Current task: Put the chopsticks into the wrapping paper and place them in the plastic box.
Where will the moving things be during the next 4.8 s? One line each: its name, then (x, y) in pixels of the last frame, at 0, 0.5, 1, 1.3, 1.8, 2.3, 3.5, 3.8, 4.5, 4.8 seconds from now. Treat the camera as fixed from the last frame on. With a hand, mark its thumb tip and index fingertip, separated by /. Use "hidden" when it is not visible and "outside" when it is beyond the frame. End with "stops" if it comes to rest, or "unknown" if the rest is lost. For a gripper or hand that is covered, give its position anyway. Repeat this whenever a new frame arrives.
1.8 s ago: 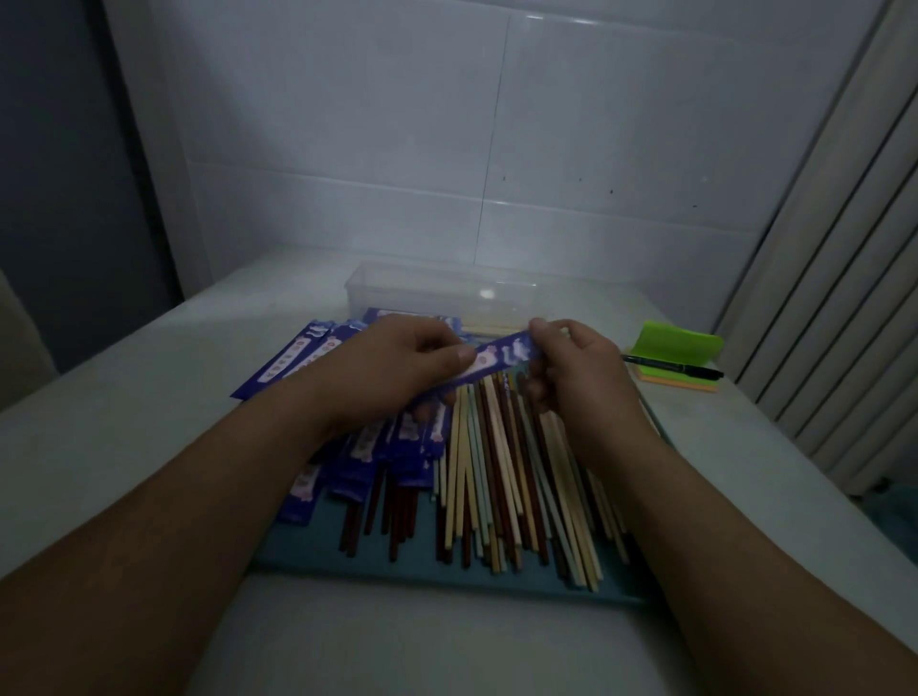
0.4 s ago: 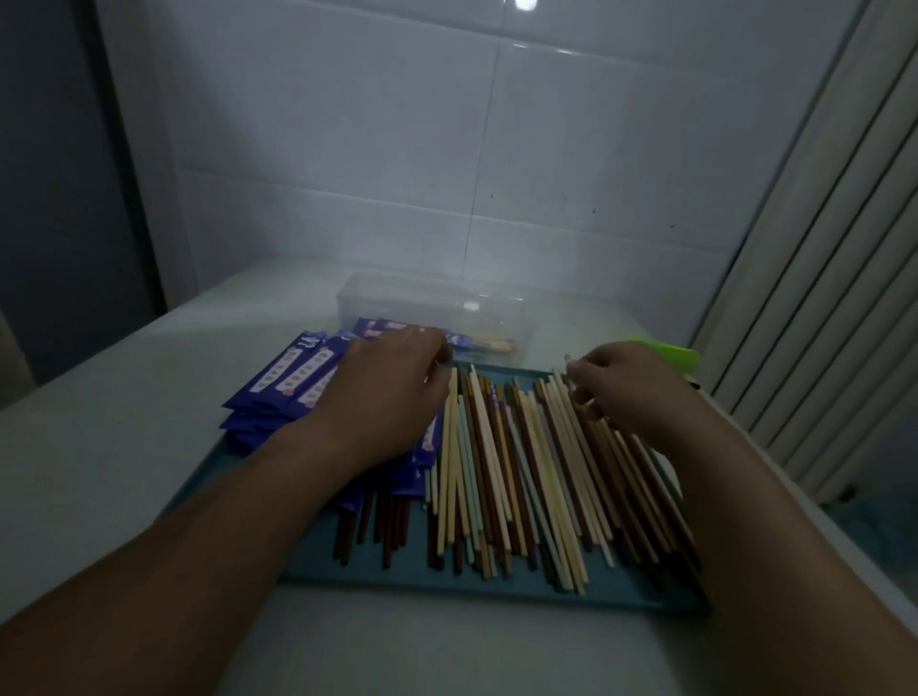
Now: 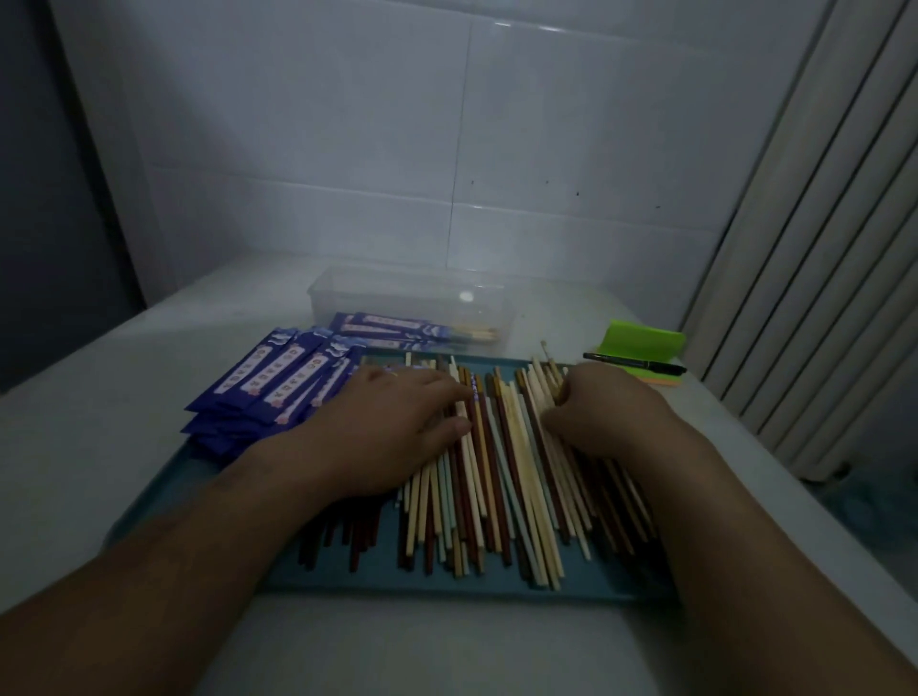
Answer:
pair of wooden chopsticks with silver bands: hidden hidden hidden hidden hidden hidden (525, 417) (518, 404) (536, 344) (535, 368)
left hand: (469, 414)/(478, 383) (475, 428)/(480, 404) (476, 420)/(475, 409) (472, 423)/(471, 411) (475, 425)/(472, 412) (473, 427)/(471, 413) (473, 410)/(474, 391) (408, 356)/(388, 337) (385, 375)/(363, 361) (397, 366)/(384, 351)
right hand: (555, 413)/(573, 416) (518, 397)/(545, 416) (519, 377)/(522, 405) (537, 396)/(562, 420) (525, 382)/(539, 420) (552, 393)/(571, 397) (511, 422)/(545, 429) (509, 407)/(533, 430) (519, 328)/(516, 377) (527, 322)/(516, 376)

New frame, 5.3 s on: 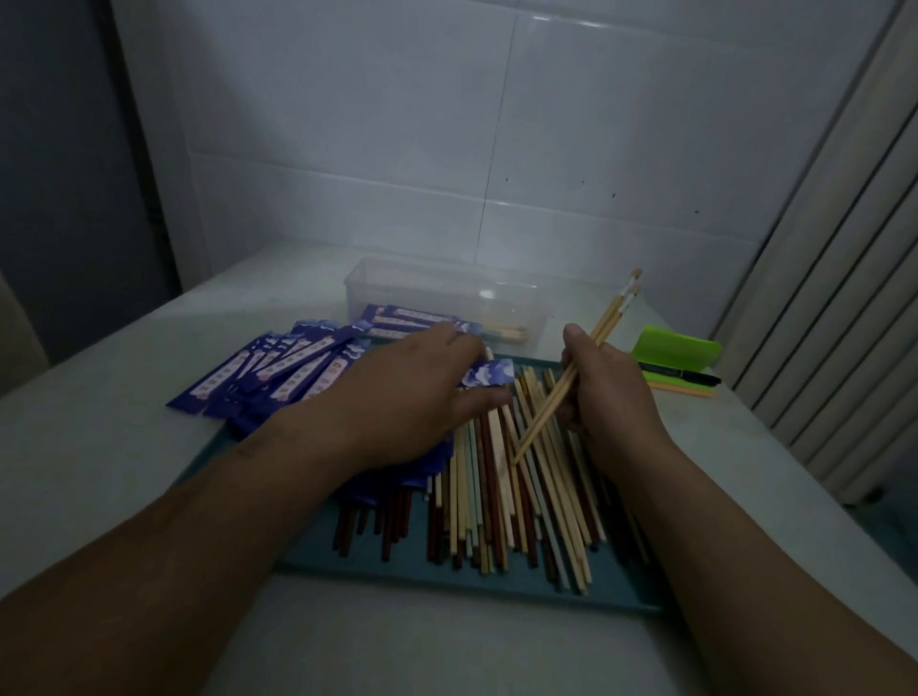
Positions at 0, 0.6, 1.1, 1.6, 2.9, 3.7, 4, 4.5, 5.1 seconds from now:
pair of wooden chopsticks with silver bands: (577, 364) (608, 328) (641, 326) (626, 320) (501, 389) (484, 349) (495, 333) (461, 266) (450, 320)
blue paper chopstick sleeve: (473, 376) (486, 406) (475, 382) (478, 381) (417, 438) (435, 344) (445, 324) (417, 265) (413, 315)
left hand: (504, 387)/(483, 371) (512, 408)/(484, 414) (511, 396)/(500, 377) (520, 391)/(506, 382) (489, 392)/(494, 398) (462, 333)/(445, 334) (416, 300)/(417, 276) (384, 298)/(394, 282) (410, 327)/(412, 312)
right hand: (576, 322)/(565, 364) (583, 306)/(564, 348) (624, 297)/(599, 336) (600, 293)/(576, 333) (589, 323)/(561, 340) (569, 335)/(559, 346) (584, 331)/(579, 332) (540, 263)/(533, 263) (526, 271)/(520, 275)

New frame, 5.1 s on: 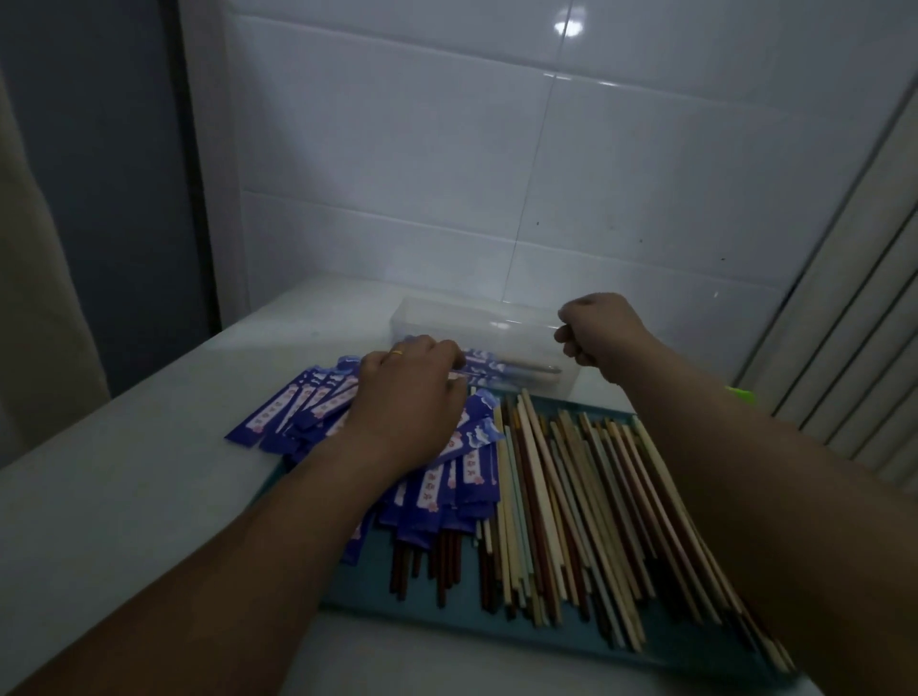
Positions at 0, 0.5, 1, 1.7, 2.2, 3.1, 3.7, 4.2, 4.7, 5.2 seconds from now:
pair of pale bamboo chopsticks: hidden hidden (572, 436) (551, 446) (597, 419) (636, 399) (665, 407) (665, 407) (681, 406) (663, 374)
blue paper chopstick sleeve: hidden hidden hidden hidden hidden hidden (445, 438) (445, 438) (471, 430) (494, 423)
left hand: (463, 370)/(463, 355) (506, 406)/(500, 400) (502, 402)/(501, 405) (506, 402)/(505, 406) (584, 460)/(538, 482) (553, 433)/(529, 465) (662, 622)/(673, 592) (634, 590)/(652, 577) (542, 406)/(532, 408) (515, 448)/(478, 429)
right hand: (570, 317)/(563, 320) (542, 448)/(553, 466) (559, 438)/(581, 468) (532, 461)/(559, 483) (595, 413)/(589, 429) (601, 382)/(596, 410) (633, 385)/(620, 408) (630, 386)/(616, 410) (643, 385)/(627, 407) (618, 369)/(621, 421)

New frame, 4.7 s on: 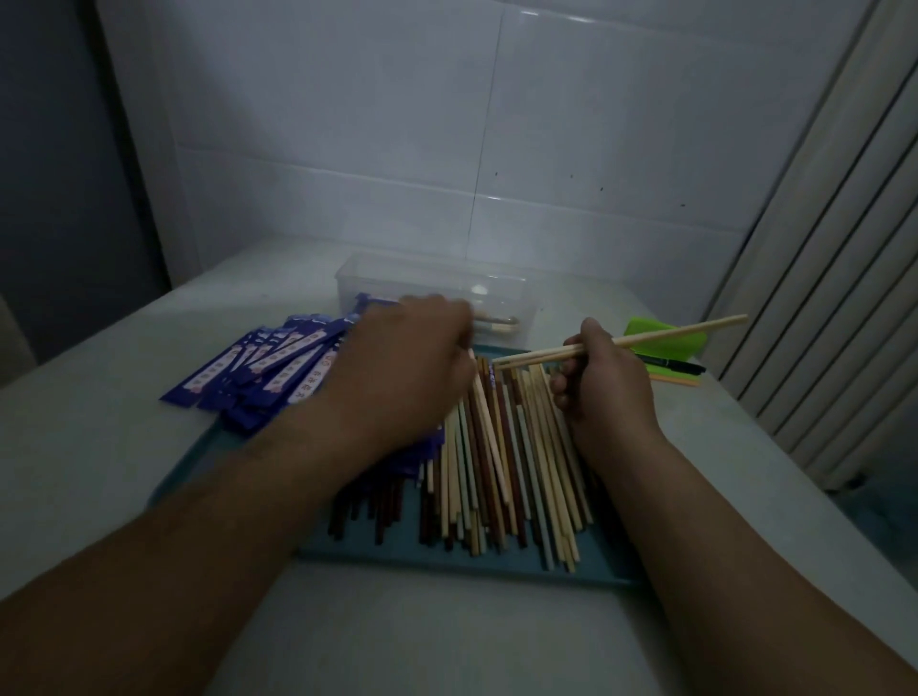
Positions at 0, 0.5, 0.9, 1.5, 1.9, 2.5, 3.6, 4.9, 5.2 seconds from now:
pair of pale bamboo chopsticks: (620, 342) (596, 308) (604, 314) (606, 316) (600, 317) (531, 350) (477, 365) (438, 329) (438, 329)
blue paper chopstick sleeve: (407, 373) (432, 366) (436, 367) (456, 385) (459, 378) (413, 427) (423, 383) (402, 322) (402, 322)
blue paper chopstick sleeve: (381, 396) (381, 396) (381, 396) (381, 396) (381, 396) (381, 396) (381, 396) (381, 396) (436, 382)
left hand: (476, 345)/(467, 348) (456, 391)/(420, 375) (457, 376)/(425, 382) (486, 394)/(456, 406) (494, 390)/(468, 409) (489, 376)/(491, 403) (442, 304)/(442, 323) (408, 318)/(405, 320) (457, 390)/(434, 373)
right hand: (584, 324)/(568, 346) (554, 305)/(557, 357) (563, 305)/(558, 353) (584, 288)/(567, 329) (578, 286)/(561, 330) (572, 292)/(530, 322) (568, 316)/(550, 335) (519, 260)/(517, 271) (548, 323)/(535, 335)

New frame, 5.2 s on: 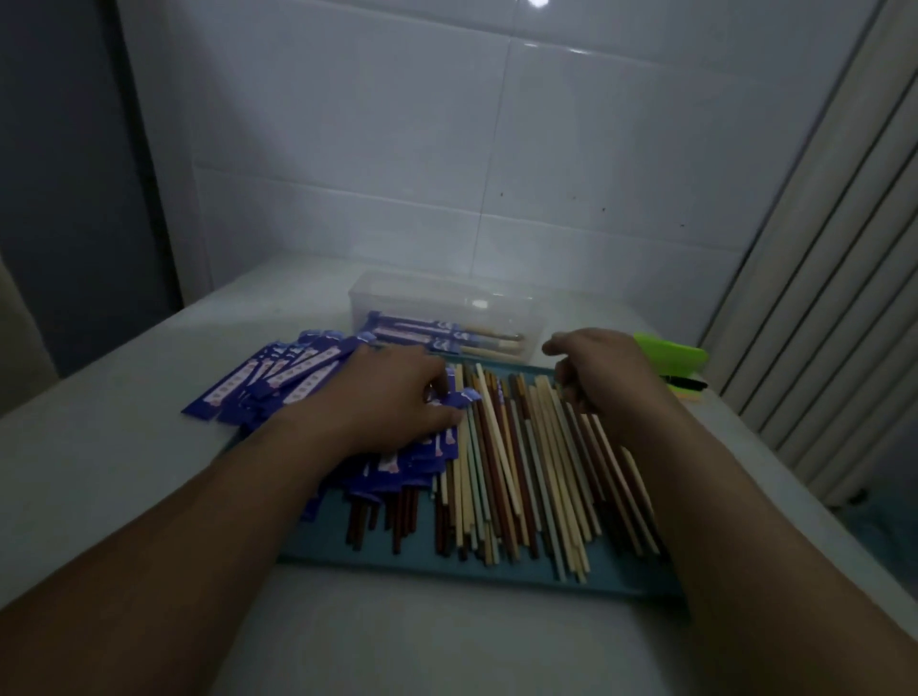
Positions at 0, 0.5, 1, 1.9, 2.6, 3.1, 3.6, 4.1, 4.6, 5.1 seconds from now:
pair of pale green chopsticks: hidden hidden hidden hidden (537, 474) (542, 463) (565, 427) (569, 436) (556, 414) (554, 377)
blue paper chopstick sleeve: (456, 400) hidden hidden hidden hidden hidden (511, 391) (541, 409) (538, 407) (535, 389)
left hand: (471, 407)/(448, 391) (462, 405)/(445, 410) (451, 403)/(455, 390) (451, 405)/(451, 391) (450, 408)/(451, 394) (450, 391)/(450, 385) (535, 399)/(508, 412) (581, 410)/(555, 417) (561, 413)/(553, 430) (552, 395)/(545, 407)
right hand: (557, 343)/(545, 355) (531, 405)/(545, 425) (532, 400)/(557, 425) (510, 408)/(519, 407) (508, 417)/(524, 413) (523, 397)/(540, 393) (588, 353)/(588, 357) (602, 360)/(595, 361) (591, 331)/(584, 336) (566, 325)/(553, 353)

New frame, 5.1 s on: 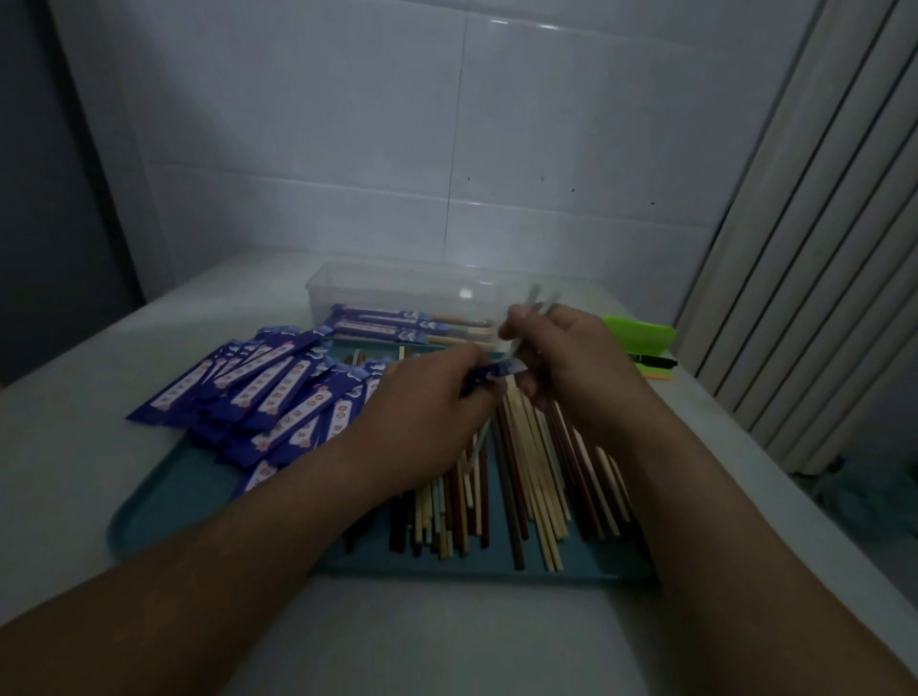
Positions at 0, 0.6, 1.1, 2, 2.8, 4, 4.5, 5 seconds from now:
pair of pale green chopsticks: (509, 359) (553, 343) (559, 345) (538, 321) (456, 358) (459, 252) (414, 311) (414, 311)
blue paper chopstick sleeve: (488, 372) (478, 371) (461, 359) (447, 368) (438, 366) (421, 250) (391, 310) (391, 310)
left hand: (505, 377)/(500, 390) (493, 386)/(514, 362) (491, 374)/(484, 345) (478, 379)/(479, 345) (441, 364)/(432, 360) (332, 227)/(330, 233) (367, 269)/(362, 271) (408, 377)/(395, 355)
right hand: (518, 304)/(507, 334) (575, 312)/(568, 326) (580, 315)/(573, 331) (551, 292)/(530, 317) (479, 323)/(458, 365) (488, 253)/(479, 259) (485, 272)/(491, 293) (523, 359)/(516, 363)

